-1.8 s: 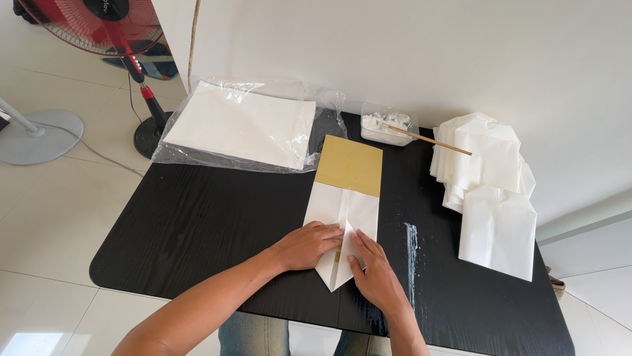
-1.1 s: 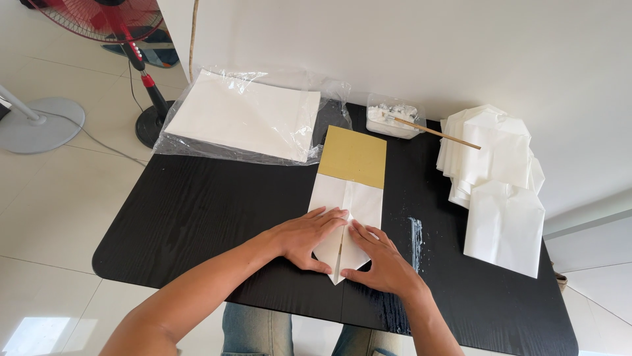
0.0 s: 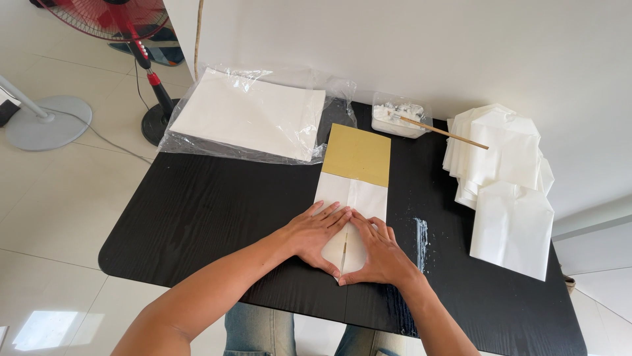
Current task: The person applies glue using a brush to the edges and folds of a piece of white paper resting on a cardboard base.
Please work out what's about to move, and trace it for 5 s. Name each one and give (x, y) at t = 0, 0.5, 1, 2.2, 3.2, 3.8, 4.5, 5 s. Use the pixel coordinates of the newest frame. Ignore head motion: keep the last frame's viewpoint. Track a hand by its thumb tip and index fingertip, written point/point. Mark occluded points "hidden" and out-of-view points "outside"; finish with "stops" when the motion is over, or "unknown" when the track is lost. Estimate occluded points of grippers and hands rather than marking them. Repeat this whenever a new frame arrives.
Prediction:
folded white paper bag: (351, 219) (347, 225) (352, 223) (353, 209) (353, 209) (353, 222) (351, 231) (349, 241)
wooden glue brush: (441, 133) (441, 133) (441, 133) (441, 133) (441, 133) (441, 133) (458, 125) (484, 149)
left hand: (343, 279)/(349, 214) (335, 273)/(339, 242) (336, 264)/(344, 239) (335, 215)/(337, 216) (340, 232)/(341, 228) (341, 246)/(344, 230) (341, 241)/(346, 237) (337, 245)/(341, 237)
right hand: (332, 288)/(351, 219) (347, 268)/(352, 219) (333, 286)/(359, 231) (365, 222)/(362, 217) (350, 229)/(363, 214) (440, 159)/(440, 163) (469, 124)/(456, 124) (505, 152)/(487, 150)

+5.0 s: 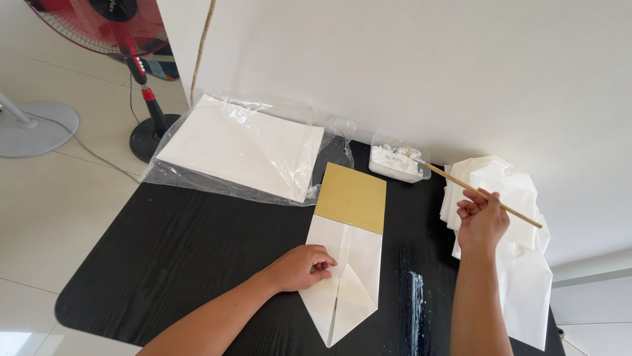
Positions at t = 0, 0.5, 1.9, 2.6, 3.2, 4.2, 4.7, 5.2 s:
wooden glue brush: (477, 191) (457, 185) (457, 225) (430, 268) (438, 273) (440, 275) (446, 267) (440, 283)
left hand: (329, 276)/(333, 268) (328, 274)/(332, 267) (331, 269)/(334, 261) (331, 263)/(335, 255) stops
right hand: (496, 195)/(480, 192) (469, 185)/(456, 182) (493, 223)/(473, 224) (450, 265)/(432, 264) (459, 268)/(442, 270) (461, 270)/(443, 273) (470, 266)/(451, 267) (460, 280)/(442, 282)

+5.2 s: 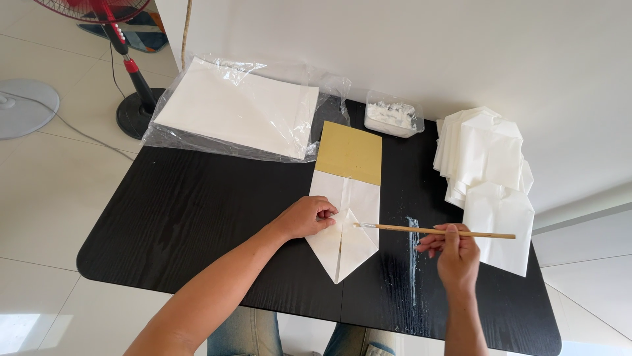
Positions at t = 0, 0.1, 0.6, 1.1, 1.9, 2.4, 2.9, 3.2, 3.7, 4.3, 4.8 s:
wooden glue brush: (436, 231) (444, 232) (437, 228) (424, 229) (424, 228) (419, 233) (408, 240) (417, 241) (422, 236) (426, 240) (428, 241)
left hand: (330, 223)/(334, 216) (332, 223)/(335, 216) (333, 223)/(337, 215) (332, 229)/(339, 207) (330, 237)/(337, 204) (333, 236)/(340, 202) (333, 240)/(340, 202) (333, 241)/(340, 199) (334, 241)/(338, 189) stops
right hand: (455, 228)/(438, 231) (461, 228)/(443, 233) (455, 223)/(437, 228) (440, 230)/(423, 228) (442, 230)/(428, 227) (435, 234)/(419, 233) (424, 240)/(409, 239) (433, 243)/(418, 242) (436, 239)/(422, 236) (439, 240)/(424, 240) (443, 242)/(427, 241)

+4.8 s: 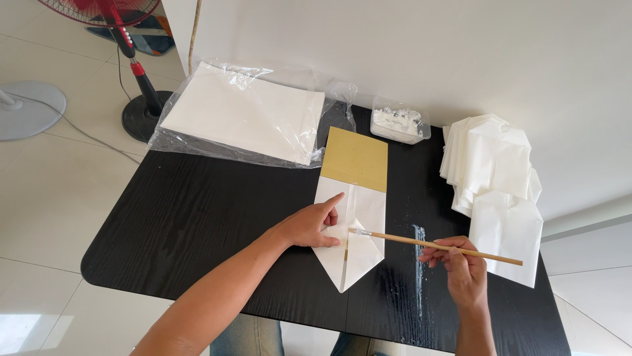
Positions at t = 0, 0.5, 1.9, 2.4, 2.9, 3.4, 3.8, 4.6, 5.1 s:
folded white paper bag: (350, 227) (350, 228) (348, 228) (346, 228) (345, 221) (338, 221) (335, 224) (337, 226) (339, 236)
wooden glue brush: (436, 246) (438, 240) (463, 239) (469, 153) (440, 131) stops
left hand: (340, 246)/(344, 193) (339, 246)/(344, 194) (338, 247)/(344, 197) (333, 245)/(340, 236) (345, 263)/(355, 228) (338, 274)/(344, 233) (324, 286)/(329, 236) (329, 316)/(325, 248) (312, 287)/(334, 269)
right hand: (450, 247)/(434, 246) (453, 242)/(438, 241) (482, 245)/(466, 243) (489, 154)/(477, 159) (446, 125)/(432, 136) (348, 242)/(346, 224) (330, 271)/(328, 240) (322, 301)/(339, 255) (338, 294)/(336, 269)

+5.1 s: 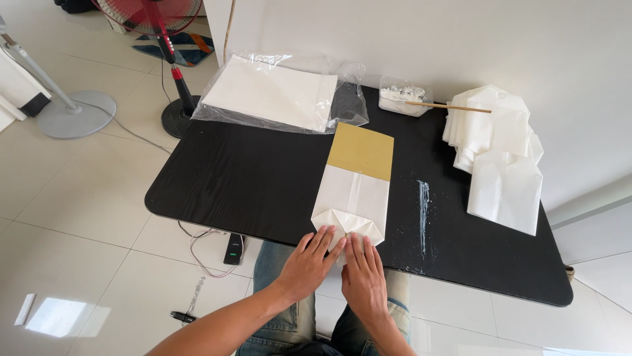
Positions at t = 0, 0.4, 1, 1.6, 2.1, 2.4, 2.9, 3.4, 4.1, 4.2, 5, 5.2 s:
folded white paper bag: (350, 211) (349, 208) (347, 219) (345, 228) (345, 228) (341, 233) (341, 236) (348, 233) stops
wooden glue brush: (445, 106) (445, 106) (445, 106) (445, 106) (445, 106) (442, 117) (452, 117) (452, 121) (414, 106) (415, 105) (429, 110) (419, 106)
left hand: (326, 257)/(345, 239) (328, 257)/(352, 243) (330, 260)/(331, 254) (345, 251)/(330, 242) (344, 251)/(329, 244) (338, 268)/(326, 261) (326, 286)/(327, 283) (335, 286)/(337, 282) (333, 291)/(331, 288) (333, 291)/(330, 288) (331, 284)/(331, 281) (332, 284)/(332, 279)
right hand: (349, 264)/(348, 239) (345, 262)/(344, 240) (356, 267)/(356, 259) (347, 247)/(361, 255) (430, 134)/(423, 147) (447, 115)/(439, 127) (461, 120)/(449, 121) (460, 131)/(453, 124) (417, 116)/(409, 113) (419, 117)/(411, 114) (436, 116)/(430, 117) (426, 112)/(418, 113)

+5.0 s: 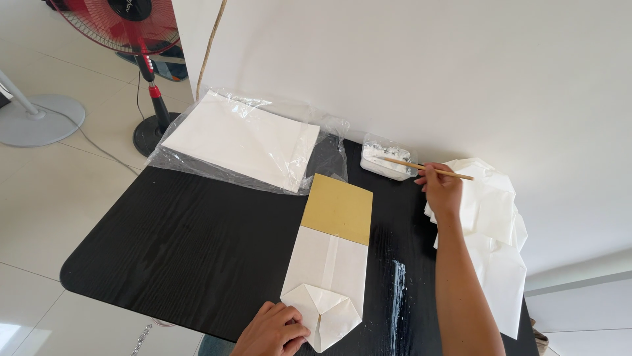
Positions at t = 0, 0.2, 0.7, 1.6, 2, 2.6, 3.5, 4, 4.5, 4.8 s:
folded white paper bag: (325, 283) (326, 283) (326, 285) (338, 287) stops
wooden glue brush: (424, 167) (414, 163) (440, 163) outside outside outside outside (425, 339) (445, 343) (433, 337)
left hand: (306, 339)/(306, 335) (306, 339)/(306, 334) (305, 340)/(305, 335) (331, 354)/(320, 303) (332, 353)/(322, 300) (330, 350)/(323, 302) (330, 351)/(324, 299) (333, 351)/(328, 296) (333, 352)/(338, 298) (334, 352)/(338, 301)
right hand: (428, 167)/(422, 167) (419, 162)/(411, 162) (450, 159)/(440, 161) outside outside outside outside (449, 332)/(435, 345) (469, 337)/(456, 351) (457, 330)/(444, 346)

